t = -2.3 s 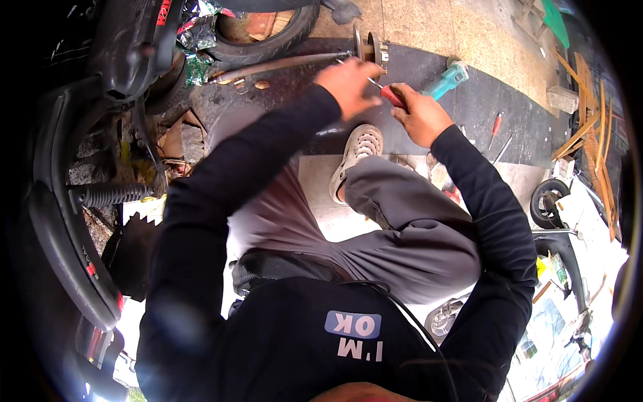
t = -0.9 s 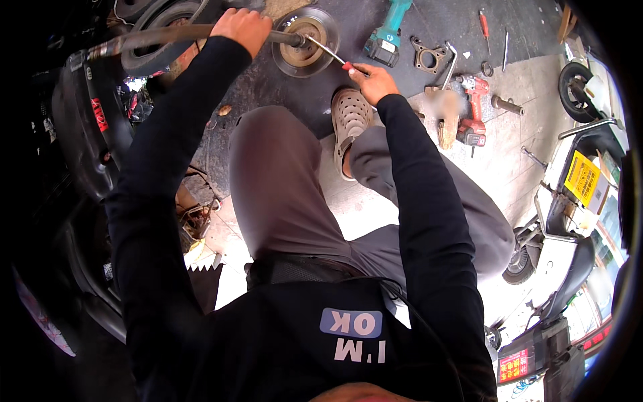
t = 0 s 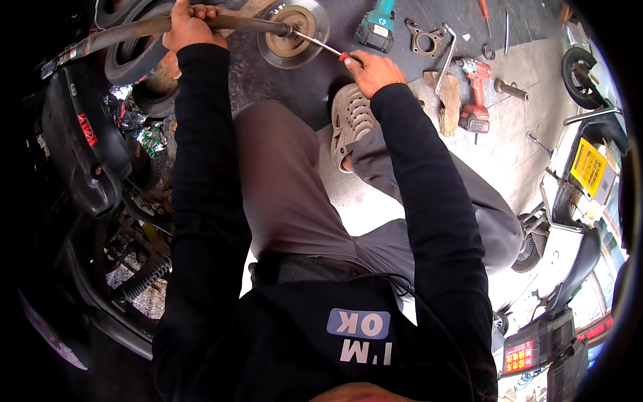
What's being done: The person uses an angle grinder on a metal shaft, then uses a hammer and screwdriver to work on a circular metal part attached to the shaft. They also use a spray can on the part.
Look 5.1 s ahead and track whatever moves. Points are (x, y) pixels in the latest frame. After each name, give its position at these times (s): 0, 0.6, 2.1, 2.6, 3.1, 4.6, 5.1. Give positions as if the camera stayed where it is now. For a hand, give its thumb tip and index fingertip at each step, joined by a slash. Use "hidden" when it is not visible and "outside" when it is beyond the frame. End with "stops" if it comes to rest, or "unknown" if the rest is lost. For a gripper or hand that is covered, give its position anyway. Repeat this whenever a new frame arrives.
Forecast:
metal axle shaft with brake disc: (211, 22) (198, 10) (201, 38) (239, 38) (271, 62) (210, 60) (188, 58)
slim red-handled screwdriver: (340, 54) (332, 53) (429, 94) stops
red screwdriver with metal striking cap: (485, 14) (485, 14) outside (303, 12) (294, 57) (294, 55) (250, 23)
left hand: (181, 2)/(186, 13) outside/(189, 5) (160, 24)/(162, 44) (161, 13)/(166, 25) (145, 30)/(152, 41) (161, 54)/(169, 64) (150, 65)/(158, 66)
right hand: (347, 60)/(351, 60) (338, 59)/(345, 55) (481, 11)/outside (342, 28)/(345, 15) (325, 71)/(322, 55) (320, 64)/(330, 51) (274, 11)/(270, 13)

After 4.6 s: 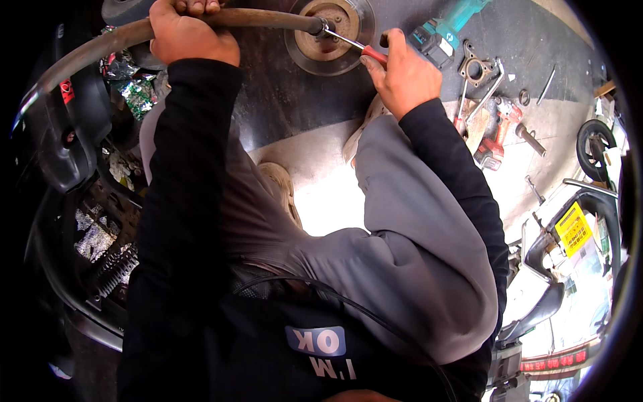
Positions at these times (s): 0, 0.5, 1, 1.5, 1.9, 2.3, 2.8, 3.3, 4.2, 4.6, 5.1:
metal axle shaft with brake disc: (236, 18) (203, 7) outside (184, 17) (183, 19) (175, 21) (178, 7) (192, 16) (194, 12) (198, 11) (202, 10)
red screwdriver with metal striking cap: (370, 52) outside (327, 1) (288, 6) (316, 20) (319, 26) (328, 41) (329, 20) (388, 20) (392, 23) (385, 18)
wooden-handled hammer: hidden hidden hidden hidden hidden (457, 128) (455, 124) (446, 58) (485, 32) (486, 33) (486, 45)
left hand: outside/(175, 13) (150, 10)/(159, 12) outside/(179, 6) (306, 16)/outside (320, 23)/(318, 7) (318, 24)/(313, 17) (325, 40)/(321, 31) (314, 16)/(310, 7) (346, 7)/outside (349, 4)/outside outside
right hand: (368, 58)/(386, 48) outside (328, 1)/outside outside (323, 18)/outside (423, 163)/(424, 162) (431, 150)/(434, 144) (415, 89)/(425, 57) (452, 51)/(444, 43) (453, 50)/(442, 36) (455, 52)/(444, 44)

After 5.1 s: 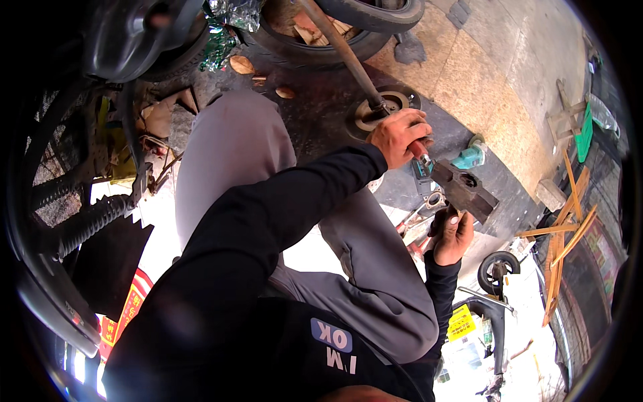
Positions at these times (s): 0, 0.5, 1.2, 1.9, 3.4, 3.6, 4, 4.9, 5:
metal axle shaft with brake disc: (344, 50) (341, 48) (343, 47) (340, 47) (332, 51) (329, 50) (333, 48) (319, 50) (333, 57)
red screwdriver with metal striking cap: (416, 149) (415, 147) (417, 140) (422, 132) (424, 120) (421, 119) (424, 115) (362, 131) (369, 136)
wooden-handled hammer: (460, 201) (463, 203) (491, 229) (480, 202) (500, 175) (509, 173) (483, 178) hidden hidden
left hand: (425, 143)/(426, 133) (425, 143)/(425, 132) (427, 135)/(422, 125) (426, 129)/(424, 118) (428, 117)/(420, 112) (425, 113)/(416, 109) (426, 115)/(419, 107) (334, 37)/(330, 44) (348, 44)/(344, 51)
right hand: (456, 216)/(449, 204) (456, 221)/(453, 202) (483, 236)/(479, 214) (470, 218)/(470, 201) (492, 182)/(486, 172) (502, 182)/(496, 170) (483, 183)/(474, 174) (412, 195)/(444, 165) (396, 185)/(410, 157)

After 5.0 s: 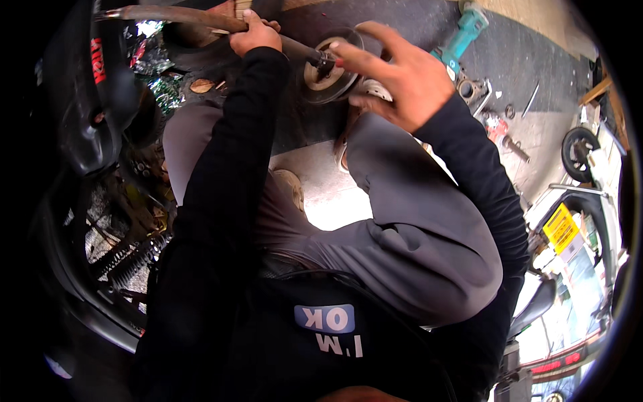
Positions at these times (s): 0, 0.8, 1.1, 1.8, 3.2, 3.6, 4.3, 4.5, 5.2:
metal axle shaft with brake disc: (246, 28) outside (273, 2) outside outside outside (330, 1) (340, 4) (521, 358)
slim red-handled screwdriver: hidden hidden (467, 131) (467, 131) (381, 98) (387, 95) (440, 179) stops
red screwdriver with metal striking cap: (339, 62) (330, 23) (356, 13) (401, 4) (417, 17) outside outside (418, 21) (527, 307)
left hand: (245, 10)/(253, 16) outside outside outside outside outside outside outside (552, 361)/(562, 341)
right hand: (369, 88)/(343, 49) (419, 39)/(431, 19) (442, 147)/(456, 147) (463, 108)/(468, 109) (381, 111)/(385, 106) (384, 108)/(389, 103) (465, 220)/(476, 218) (478, 291)/(486, 291) (469, 385)/(473, 383)

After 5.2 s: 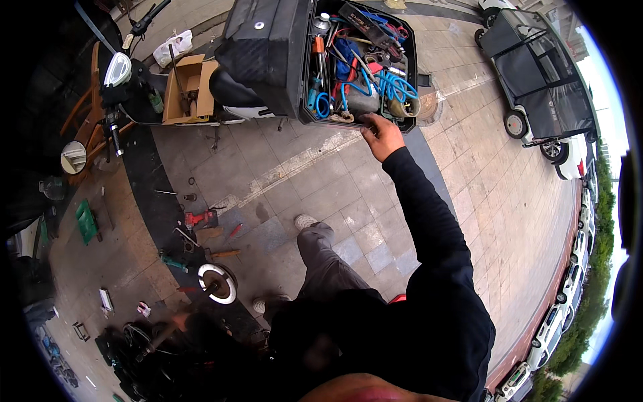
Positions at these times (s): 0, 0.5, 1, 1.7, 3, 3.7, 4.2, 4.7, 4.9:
metal axle shaft with brake disc: (185, 314) (198, 313) (201, 332) (203, 335) (205, 305) (204, 307) (207, 311) stops
red screwdriver with metal striking cap: (187, 289) (201, 279) (194, 301) (188, 322) (202, 283) stops
left hand: (174, 312)/(172, 311) (186, 299)/(188, 300) (186, 321)/(193, 322) (188, 332)/(192, 333) (196, 300)/(203, 303) (195, 307)/(201, 308) (198, 313)/(202, 313) stops
right hand: (362, 131)/(363, 119) (315, 102)/(312, 93) (321, 101)/(322, 93) (362, 40)/(370, 38) (240, 256)/(235, 254) (230, 262)/(228, 261) (240, 268)/(234, 267) (247, 266)/(240, 265) (246, 268)/(242, 264)

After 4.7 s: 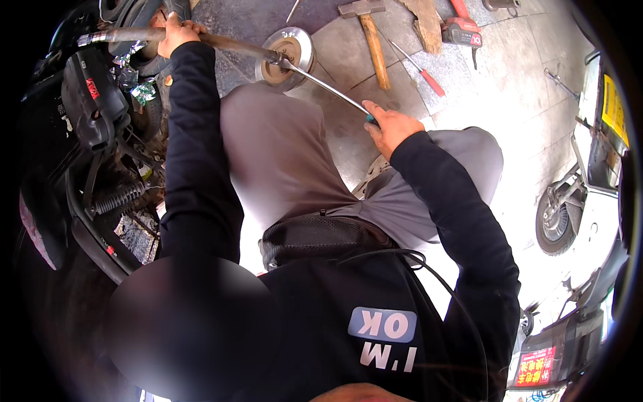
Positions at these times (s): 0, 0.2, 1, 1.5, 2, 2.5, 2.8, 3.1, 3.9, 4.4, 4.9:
metal axle shaft with brake disc: (193, 37) (191, 35) (194, 34) (191, 37) (214, 13) (188, 113) (189, 114) (181, 110) (184, 113) (182, 108) (178, 99)
long teal-handled flat screwdriver: (337, 93) (335, 94) (337, 95) (368, 74) (389, 67) (370, 81) (346, 86) (336, 83) (342, 80) (379, 67) (365, 61)
left hand: (175, 16)/(180, 26) (174, 13)/(179, 22) (176, 15)/(183, 23) (175, 14)/(181, 25) (240, 4)/(238, 17) (158, 101)/(170, 116) (163, 104)/(174, 117) (156, 97)/(165, 109) (160, 102)/(171, 117) (158, 95)/(168, 104) (152, 89)/(158, 102)
right hand: (371, 128)/(368, 104) (366, 126)/(370, 106) (364, 129)/(378, 119) (392, 108)/(406, 97) (427, 98)/(427, 92) (385, 87)/(383, 75) (384, 98)/(385, 84) (380, 93)/(379, 77) (397, 82)/(385, 70) (410, 97)/(417, 86) outside

